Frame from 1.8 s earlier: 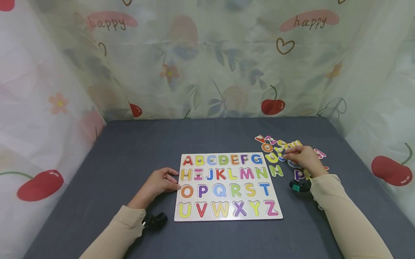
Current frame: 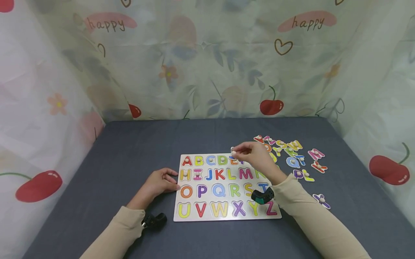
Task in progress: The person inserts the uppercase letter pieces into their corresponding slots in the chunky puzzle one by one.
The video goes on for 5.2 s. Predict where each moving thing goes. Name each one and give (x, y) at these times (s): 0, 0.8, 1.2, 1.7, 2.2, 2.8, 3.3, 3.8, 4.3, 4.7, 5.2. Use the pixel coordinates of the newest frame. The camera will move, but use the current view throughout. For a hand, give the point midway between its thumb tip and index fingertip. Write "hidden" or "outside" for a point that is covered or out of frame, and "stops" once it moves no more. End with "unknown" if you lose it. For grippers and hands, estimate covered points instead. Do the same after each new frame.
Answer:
blue letter J piece: (233, 153) (209, 175) stops
red letter K piece: (319, 167) (319, 167) (319, 167) (319, 167) (319, 167) (319, 167) (319, 167) (319, 167) (317, 166) (316, 165) (293, 154)
right hand: (232, 153) (209, 173) (209, 174) (209, 174) (221, 162) (259, 148) (297, 149) (314, 160) (312, 164) (312, 163) (289, 154)

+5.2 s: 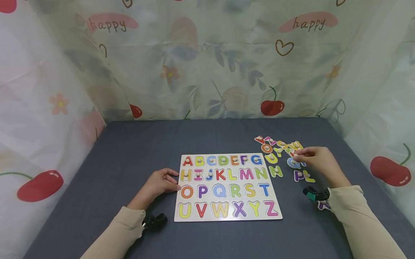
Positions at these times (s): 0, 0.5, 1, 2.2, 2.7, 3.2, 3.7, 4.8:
red letter K piece: (294, 155) (250, 158) (222, 172) stops
right hand: (290, 155) (249, 159) (222, 169) (217, 174) (227, 164) (265, 148) (296, 150) (302, 174)

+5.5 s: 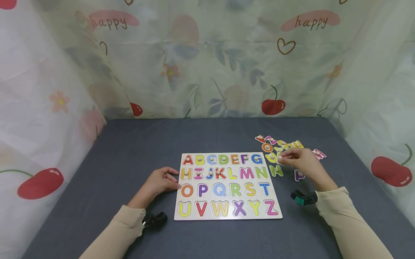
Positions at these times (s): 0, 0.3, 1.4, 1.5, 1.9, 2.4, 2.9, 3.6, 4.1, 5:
yellow-green letter L piece: (281, 159) (248, 162) (231, 174) stops
pink letter M piece: (319, 154) (319, 154) (319, 154) (319, 154) (319, 154) (319, 154) (319, 154) (319, 154) (316, 154) (296, 146)
right hand: (276, 157) (246, 161) (229, 173) (229, 173) (229, 173) (240, 161) (277, 145) (311, 147) (312, 152) (293, 145)

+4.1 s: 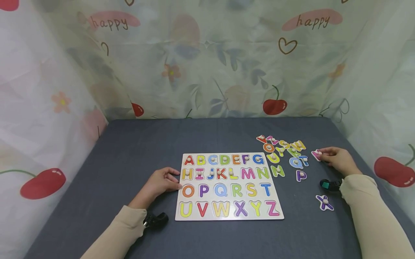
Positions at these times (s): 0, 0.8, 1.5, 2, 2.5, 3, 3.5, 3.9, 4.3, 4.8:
pink letter M piece: (318, 155) (297, 146) (251, 167) (247, 174) stops
right hand: (313, 152) (295, 145) (251, 166) (246, 172) (246, 172) (245, 172) (252, 161) (275, 150) (273, 162) (273, 169)

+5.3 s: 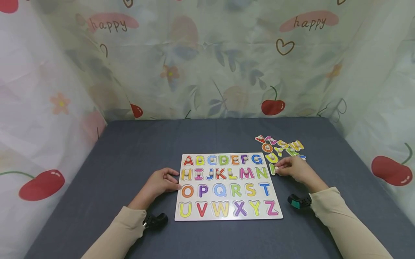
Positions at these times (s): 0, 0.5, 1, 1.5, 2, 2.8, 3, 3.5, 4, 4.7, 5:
green letter N piece: (275, 170) (264, 169) (261, 173) stops
orange letter O piece: (268, 147) (268, 147) (268, 147) (268, 147) (268, 147) (268, 147) (268, 147) (267, 148) (267, 147) (247, 145) (226, 153)
right hand: (272, 168) (262, 167) (259, 171) (259, 171) (258, 170) (266, 143) (267, 142) (265, 146) (265, 146) (246, 144) (225, 153)

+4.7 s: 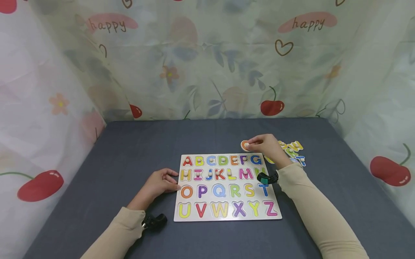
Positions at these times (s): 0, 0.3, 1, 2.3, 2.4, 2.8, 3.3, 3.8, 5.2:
orange letter O piece: (246, 145) (225, 153) (187, 189) stops
right hand: (246, 145) (224, 154) (188, 186) (186, 191) (186, 190) (196, 176) (243, 152) (278, 149) (294, 173)

